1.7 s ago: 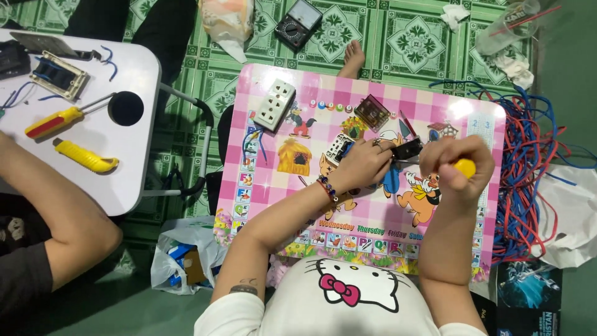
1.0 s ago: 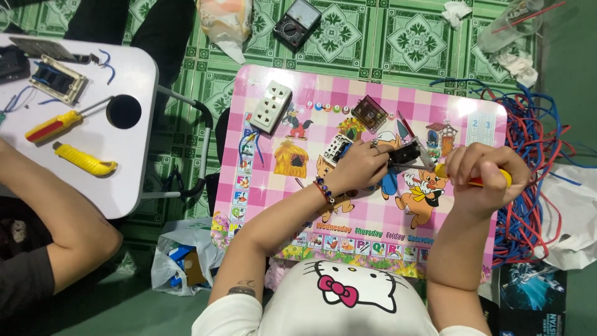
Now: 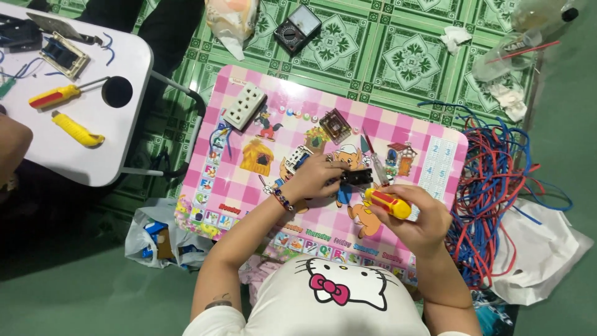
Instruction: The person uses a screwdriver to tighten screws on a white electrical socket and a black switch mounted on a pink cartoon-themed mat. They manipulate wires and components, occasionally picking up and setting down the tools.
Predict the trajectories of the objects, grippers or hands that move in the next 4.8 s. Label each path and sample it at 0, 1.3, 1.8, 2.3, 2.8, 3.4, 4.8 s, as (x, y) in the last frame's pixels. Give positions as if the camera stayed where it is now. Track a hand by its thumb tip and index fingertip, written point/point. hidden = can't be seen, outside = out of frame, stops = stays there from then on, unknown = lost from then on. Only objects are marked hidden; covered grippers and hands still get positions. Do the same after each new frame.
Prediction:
yellow and red screwdriver: (372, 195) (351, 205) (349, 210) (348, 212) (438, 225) (416, 185) (401, 166)
black switch block: (357, 176) (342, 198) (342, 196) (343, 196) (342, 192) (342, 189) (372, 144)
left hand: (341, 183)/(336, 181) (324, 194)/(324, 196) (323, 193)/(328, 197) (324, 194)/(318, 195) (326, 190)/(318, 191) (327, 186)/(317, 190) (332, 189)/(324, 188)
right hand: (371, 207)/(393, 190) (354, 217)/(365, 204) (355, 224)/(367, 208) (346, 230)/(365, 228) (486, 242)/(498, 247) (417, 202)/(427, 202) (366, 151)/(382, 141)

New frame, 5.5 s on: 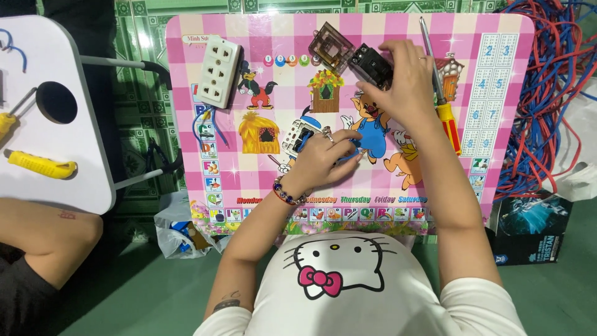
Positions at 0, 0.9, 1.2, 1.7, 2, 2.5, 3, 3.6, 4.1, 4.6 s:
brown translucent switch box: (331, 49) (313, 58) (304, 58) stops
clear tester screwdriver: (407, 94) (407, 94) (407, 94) (407, 94) (432, 93) (491, 98) (490, 102) (479, 93) (473, 119) (471, 149)
white socket with blue wires: (303, 138) (303, 138) (303, 138) (303, 138) (312, 158) (338, 174) (344, 166) (342, 169) (338, 168) (340, 173)
left hand: (360, 155)/(351, 153) (362, 158)/(354, 152) (362, 156)/(356, 150) (368, 172)/(363, 152) (365, 198)/(371, 166) (283, 146)/(283, 136) (349, 168)/(347, 164) (345, 140)/(343, 137) (344, 138)/(347, 137) (346, 165)/(347, 124)
right hand: (358, 81)/(380, 50) (326, 75)/(323, 41) (310, 71)/(307, 46) (403, 121)/(424, 103) (439, 110)/(438, 113) (489, 118)/(477, 116) (490, 120)/(477, 118) (482, 114)/(468, 115) (487, 127)/(487, 122) (489, 149)/(496, 141)

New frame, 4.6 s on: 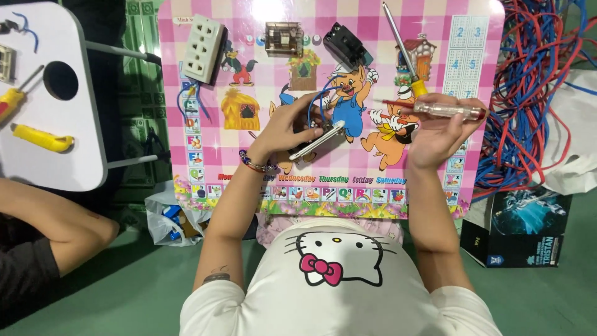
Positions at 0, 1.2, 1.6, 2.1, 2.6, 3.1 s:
clear tester screwdriver: (437, 109) (348, 121) (328, 113) (329, 107) (324, 107) (330, 106)
white socket with blue wires: (314, 139) (317, 125) stops
left hand: (321, 132)/(324, 94) (324, 144)/(320, 93) (320, 144)/(318, 90) (320, 149)/(318, 96) stops
right hand: (455, 110)/(463, 103) (340, 138)/(361, 118) (325, 128)/(319, 113) (333, 125)/(323, 110) (329, 129)/(323, 114) (335, 128)/(331, 113)

